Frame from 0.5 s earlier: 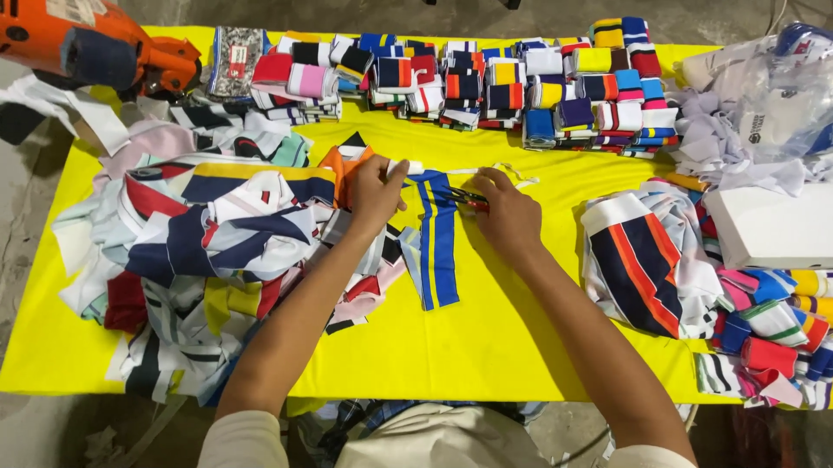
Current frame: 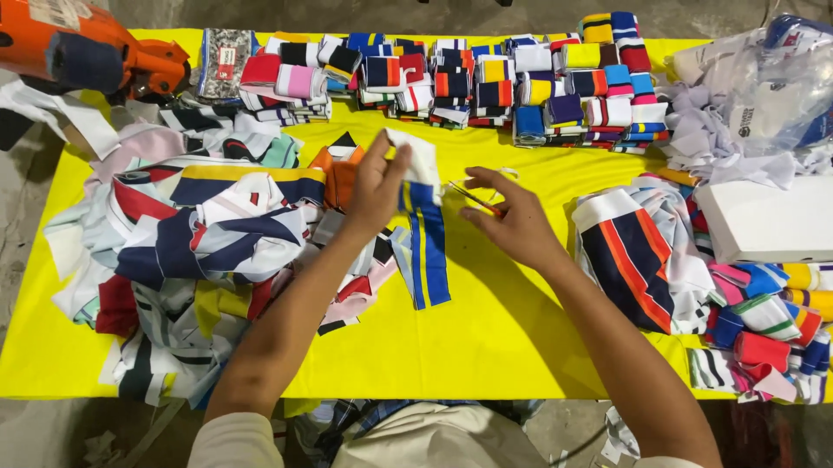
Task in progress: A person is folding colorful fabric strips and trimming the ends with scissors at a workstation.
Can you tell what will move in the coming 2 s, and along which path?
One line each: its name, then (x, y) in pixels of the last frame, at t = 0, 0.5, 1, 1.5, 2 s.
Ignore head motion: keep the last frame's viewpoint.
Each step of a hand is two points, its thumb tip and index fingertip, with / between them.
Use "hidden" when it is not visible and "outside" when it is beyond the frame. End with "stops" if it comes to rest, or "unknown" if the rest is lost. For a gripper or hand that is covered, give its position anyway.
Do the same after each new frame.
blue, yellow and white fabric strip: (423, 224) (425, 225) (426, 231) (439, 247) (431, 244)
red-handled thread snips: (478, 202) (465, 213) (467, 217) (496, 202) (470, 213)
left hand: (404, 147)/(415, 153) (431, 196)/(415, 146) (426, 209)/(410, 156) (429, 209)/(428, 243) (442, 203)/(437, 220)
right hand: (467, 214)/(467, 170) (448, 228)/(450, 220) (446, 227)/(449, 228) (470, 208)/(470, 207) (443, 231)/(449, 228)

